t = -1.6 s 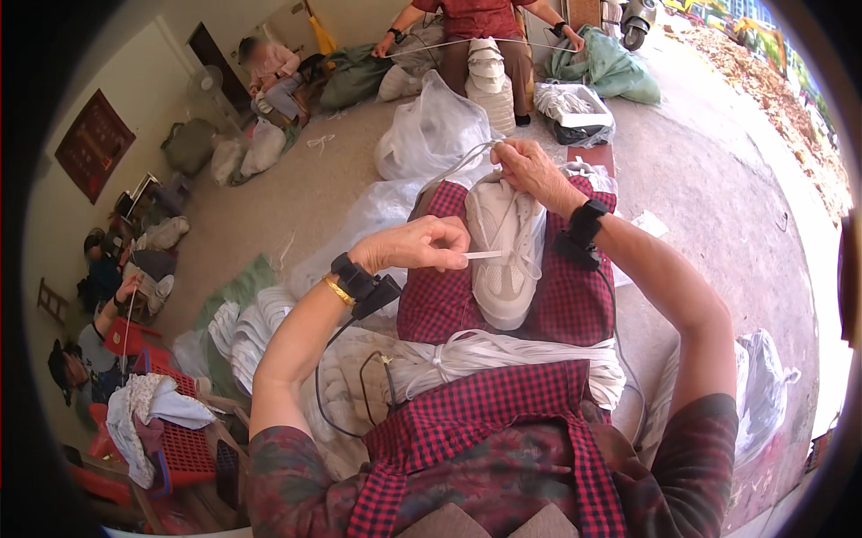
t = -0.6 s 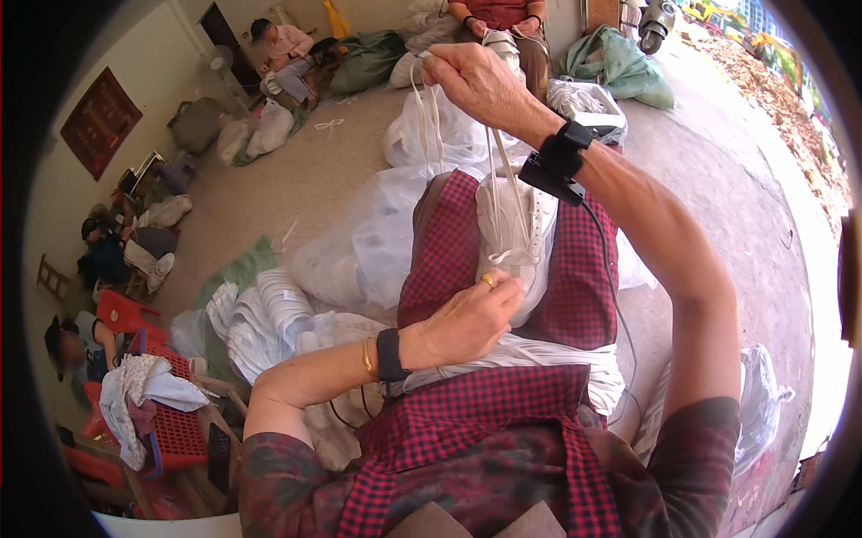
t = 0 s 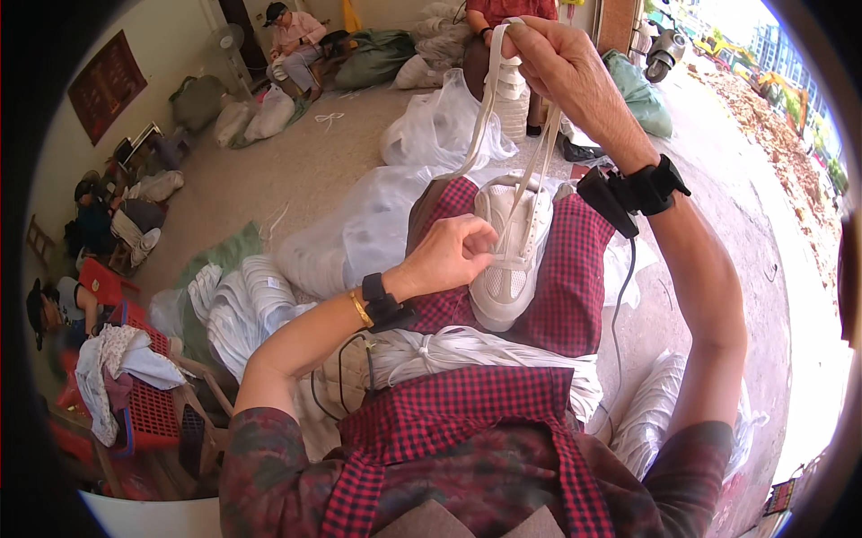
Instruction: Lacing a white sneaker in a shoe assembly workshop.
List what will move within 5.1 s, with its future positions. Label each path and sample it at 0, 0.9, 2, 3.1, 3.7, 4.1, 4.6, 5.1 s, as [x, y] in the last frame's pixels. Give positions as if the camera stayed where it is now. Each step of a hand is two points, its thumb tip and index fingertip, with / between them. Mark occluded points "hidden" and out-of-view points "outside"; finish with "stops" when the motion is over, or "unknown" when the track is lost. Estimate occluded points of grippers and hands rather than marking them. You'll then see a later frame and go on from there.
white flat shoelace: [536, 161] [460, 169] [516, 252] [525, 248] [512, 243] [514, 254] [513, 262] [512, 263]
left hand: [491, 258]/[491, 244] [517, 262]/[514, 250] [329, 205]/[330, 203] [223, 142]/[228, 127] unknown
right hand: [509, 30]/[503, 62] [486, 88]/[478, 154] [667, 252]/[665, 257] [761, 226]/[761, 225] unknown

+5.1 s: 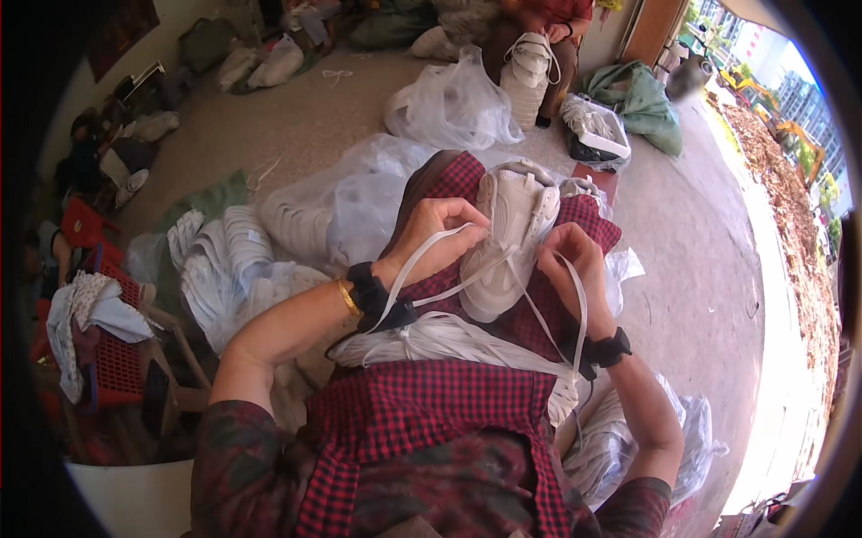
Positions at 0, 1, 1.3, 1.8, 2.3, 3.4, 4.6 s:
white flat shoelace: [506, 254] [468, 273] [466, 274] [477, 260] [456, 280] [471, 275] [507, 261]
left hand: [483, 229]/[484, 226] [486, 237]/[494, 226] [480, 235]/[503, 221] [478, 226]/[490, 225] [482, 242]/[480, 227] [474, 236]/[472, 225] [511, 230]/[514, 225]
right hand: [541, 248]/[550, 250] [539, 251]/[541, 237] [548, 214]/[537, 202] [510, 229]/[524, 199] [495, 230]/[499, 199] [500, 235]/[496, 203] [528, 249]/[533, 197]

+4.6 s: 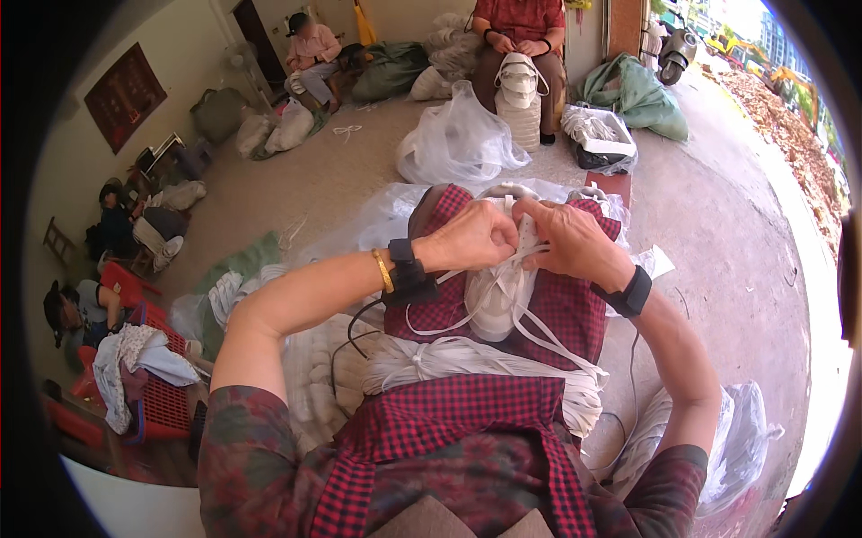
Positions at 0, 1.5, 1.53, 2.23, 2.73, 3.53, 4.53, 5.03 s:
white flat shoelace: [509, 280] [491, 248] [493, 249] [520, 251] [517, 244] [506, 251] stops
left hand: [507, 249]/[511, 245] [255, 164]/[256, 162] [230, 169]/[231, 168] [491, 275]/[488, 263] [498, 269]/[485, 245] [471, 258]/[471, 248] [450, 242]/[460, 221] [482, 243]/[471, 248]
right hand: [527, 265]/[522, 214] [554, 250]/[554, 231] [556, 244]/[557, 229] [580, 243]/[577, 222] [590, 224]/[601, 227] [550, 250]/[551, 244] [553, 253]/[550, 232] [541, 243]/[540, 239]

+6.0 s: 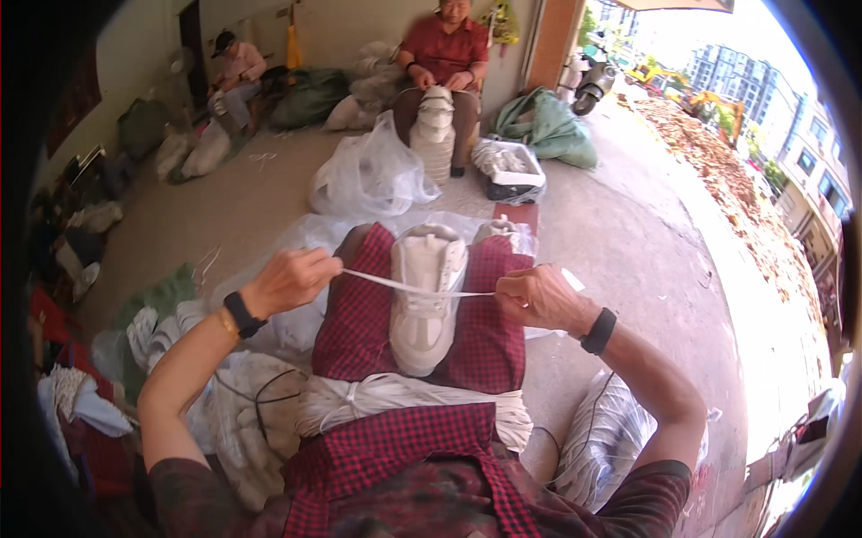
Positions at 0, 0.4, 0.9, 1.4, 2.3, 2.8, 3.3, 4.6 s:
white flat shoelace: [428, 293] [429, 299] [411, 348] [418, 312] [431, 299] stops
left hand: [331, 273]/[332, 271] [175, 196]/[177, 189] unknown
right hand: [506, 300]/[516, 299] [693, 252]/[695, 254] [805, 248]/[803, 247] [609, 259]/[605, 257] [460, 290]/[463, 286] [455, 290]/[462, 290] [453, 273]/[433, 256] [450, 298]/[447, 251]

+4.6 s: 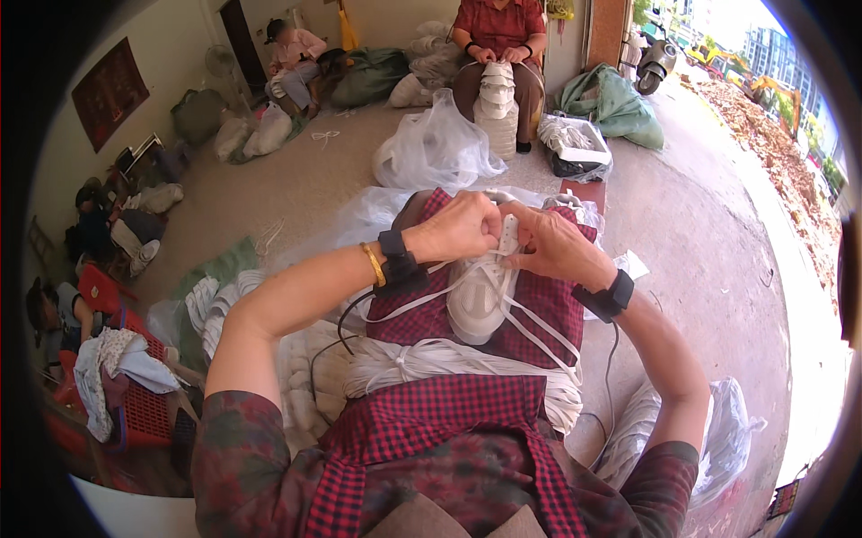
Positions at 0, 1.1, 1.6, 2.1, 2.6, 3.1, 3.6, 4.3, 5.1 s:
white flat shoelace: [485, 269] [481, 257] [509, 257] [484, 264] [499, 244] [496, 251] [488, 251] [482, 258] [490, 255]
left hand: [491, 242]/[490, 239] [274, 192]/[275, 169] [465, 287]/[454, 273] [460, 274]/[459, 275] [468, 275]/[469, 242] [452, 249]/[447, 240] [369, 208]/[361, 211] [461, 248]/[454, 243] [439, 244]/[458, 228]
right hand: [507, 264]/[505, 217] [552, 241]/[548, 227] [684, 230]/[685, 230] [506, 267]/[508, 246] [655, 184]/[642, 189] [536, 254]/[531, 235] [532, 256]/[525, 236] [525, 256]/[507, 239] [560, 251]/[558, 243]

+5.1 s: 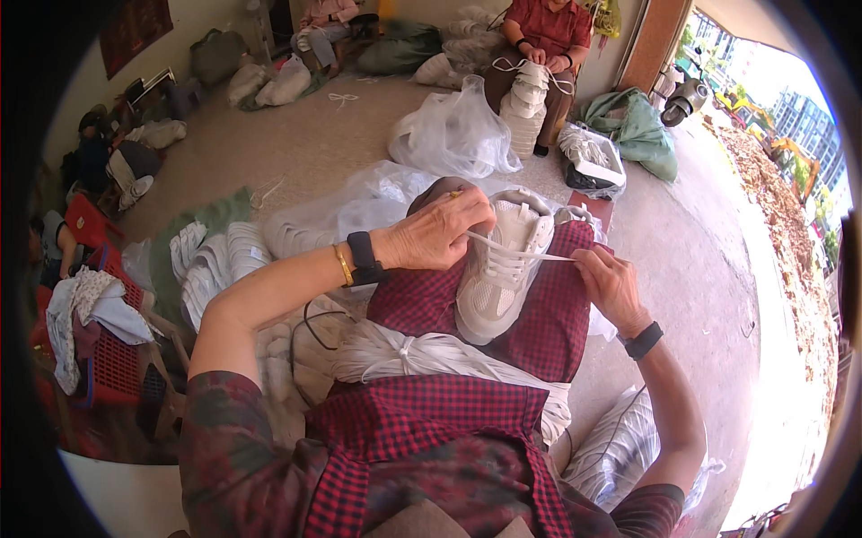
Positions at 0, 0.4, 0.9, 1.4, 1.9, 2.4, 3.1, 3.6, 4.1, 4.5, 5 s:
white flat shoelace: [512, 254] [514, 250] [491, 246] [512, 248] [503, 256] [505, 256] [510, 259] [486, 261] [484, 267] [530, 271] [515, 268]
left hand: [463, 233]/[488, 221] [398, 193]/[403, 189] unknown
right hand: [579, 265]/[578, 256] [677, 272]/[677, 269] [781, 314]/[782, 312] [778, 323]/[781, 310] [546, 254]/[553, 255] [540, 257]/[548, 255] [541, 259]/[544, 258] [520, 236]/[520, 224] [534, 231]/[546, 223] [600, 234]/[615, 230] [525, 218]/[523, 199]

